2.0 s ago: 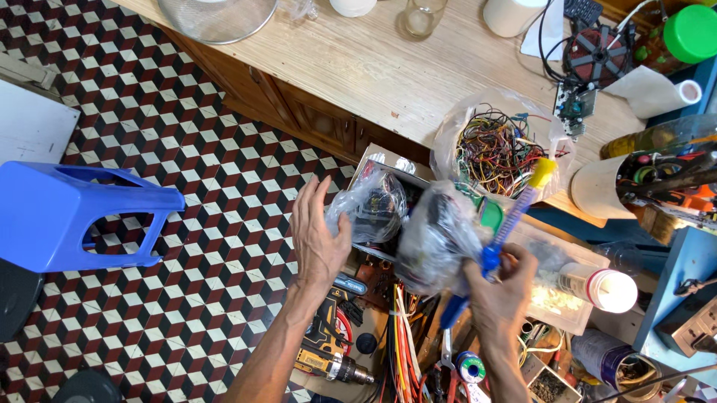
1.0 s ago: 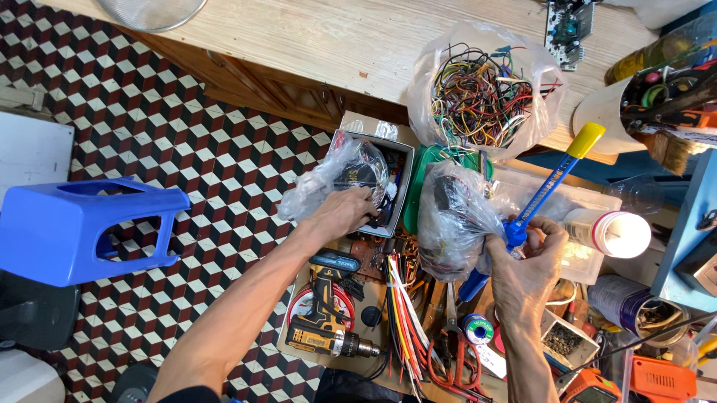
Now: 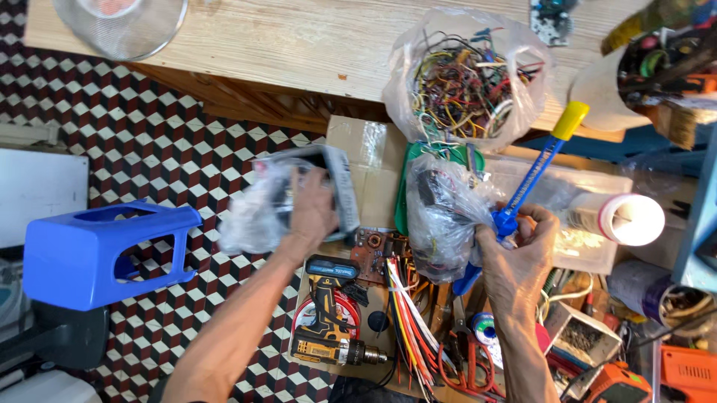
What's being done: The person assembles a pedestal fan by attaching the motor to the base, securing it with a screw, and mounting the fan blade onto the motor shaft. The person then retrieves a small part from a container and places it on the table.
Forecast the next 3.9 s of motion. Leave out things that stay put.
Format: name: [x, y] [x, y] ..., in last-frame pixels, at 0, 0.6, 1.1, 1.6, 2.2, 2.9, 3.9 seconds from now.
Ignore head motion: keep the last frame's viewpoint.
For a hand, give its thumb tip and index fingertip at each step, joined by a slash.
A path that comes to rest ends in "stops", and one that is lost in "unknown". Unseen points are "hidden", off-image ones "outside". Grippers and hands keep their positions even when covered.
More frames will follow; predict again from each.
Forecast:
clear plastic bag of parts with blue and yellow desoldering pump: [448, 218] [438, 226] [447, 225] [440, 253] [368, 272] outside hidden
small cardboard box of bagged parts: [307, 194] [356, 192] [346, 192] [348, 200] [346, 214] hidden hidden
black fan blade cap nut: hidden hidden hidden [367, 194] [331, 229] outside outside
left hand: [344, 204]/[338, 185] [371, 200]/[366, 167] [376, 193]/[363, 170] [380, 204]/[362, 172] [341, 234]/[324, 221] outside outside
right hand: [482, 225]/[516, 207] [480, 228]/[513, 211] [471, 227]/[505, 209] [468, 234]/[503, 217] [378, 246]/[409, 223] outside outside

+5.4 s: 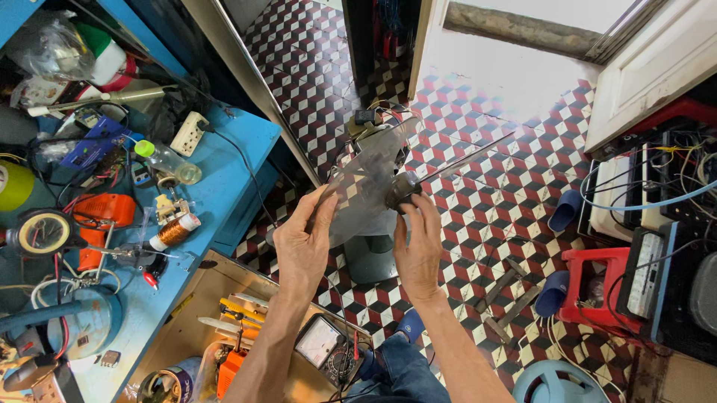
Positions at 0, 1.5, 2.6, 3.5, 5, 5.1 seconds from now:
left hand: [333, 204]/[331, 185] [338, 204]/[337, 184] [337, 206]/[336, 186] [345, 198]/[342, 180] [354, 188]/[353, 168] [353, 189]/[353, 168]
right hand: [400, 218]/[405, 204] [410, 204]/[420, 203] [405, 209]/[423, 200] [413, 196]/[410, 205] [411, 200]/[422, 200] [413, 195]/[413, 199]

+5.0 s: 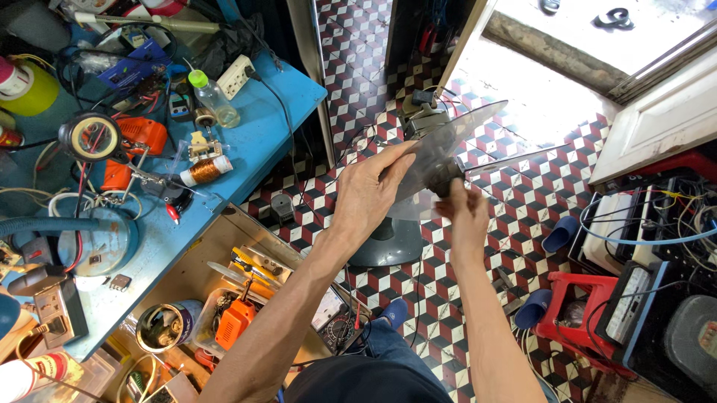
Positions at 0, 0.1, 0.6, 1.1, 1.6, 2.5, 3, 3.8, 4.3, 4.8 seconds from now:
black fan blade cap nut: [446, 179] [446, 177] [445, 174] [447, 174] [444, 183] [452, 178] [449, 181] [452, 184] [451, 155] [451, 155]
translucent gray fan blade: [432, 161] [433, 159] [430, 156] [433, 157] [433, 164] [431, 164] [435, 161] [441, 149] stops
left hand: [410, 160]/[413, 140] [410, 160]/[413, 140] [404, 158]/[405, 139] [408, 158]/[410, 142] [412, 161]/[412, 144] [405, 168]/[407, 150] [413, 161]/[416, 143] [352, 283]/[334, 259] [432, 276]/[414, 265] [425, 207]/[395, 205]
right hand: [452, 186]/[460, 189] [455, 181]/[451, 187] [448, 182]/[449, 186] [455, 180]/[448, 185] [452, 190]/[450, 193] [447, 186]/[456, 191] [439, 193]/[457, 187] [455, 189]/[467, 189] [501, 226]/[505, 211] [543, 307]/[536, 300]

